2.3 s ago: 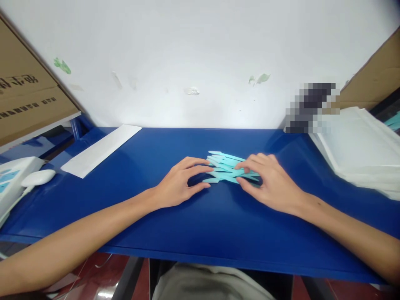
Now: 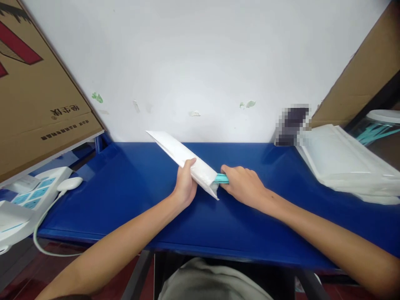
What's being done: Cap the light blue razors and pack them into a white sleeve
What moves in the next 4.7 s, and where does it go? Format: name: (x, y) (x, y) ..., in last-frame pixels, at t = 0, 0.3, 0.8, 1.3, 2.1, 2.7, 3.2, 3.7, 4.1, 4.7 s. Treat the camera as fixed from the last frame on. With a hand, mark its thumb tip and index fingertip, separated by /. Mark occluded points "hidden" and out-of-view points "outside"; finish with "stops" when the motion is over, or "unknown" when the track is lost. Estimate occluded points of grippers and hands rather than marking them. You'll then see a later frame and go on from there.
bunch of light blue razors: (221, 178) (216, 162) hidden hidden hidden hidden hidden hidden hidden hidden
white sleeve: (186, 161) (184, 167) (320, 118) (327, 135) (333, 149) (334, 146) (322, 153) (320, 155) (303, 164) (250, 190)
dark smartphone: (292, 126) (292, 126) (292, 126) (292, 126) (289, 125) (279, 125) stops
left hand: (195, 159)/(196, 159) (194, 161)/(203, 157) (245, 218)/(262, 239) (254, 154)/(256, 157) (277, 133)/(277, 132) (257, 134)/(258, 133) (200, 157)/(202, 156) (187, 167)/(191, 161) stops
right hand: (223, 180)/(224, 177) (214, 165)/(206, 152) (338, 64)/(327, 80) unknown

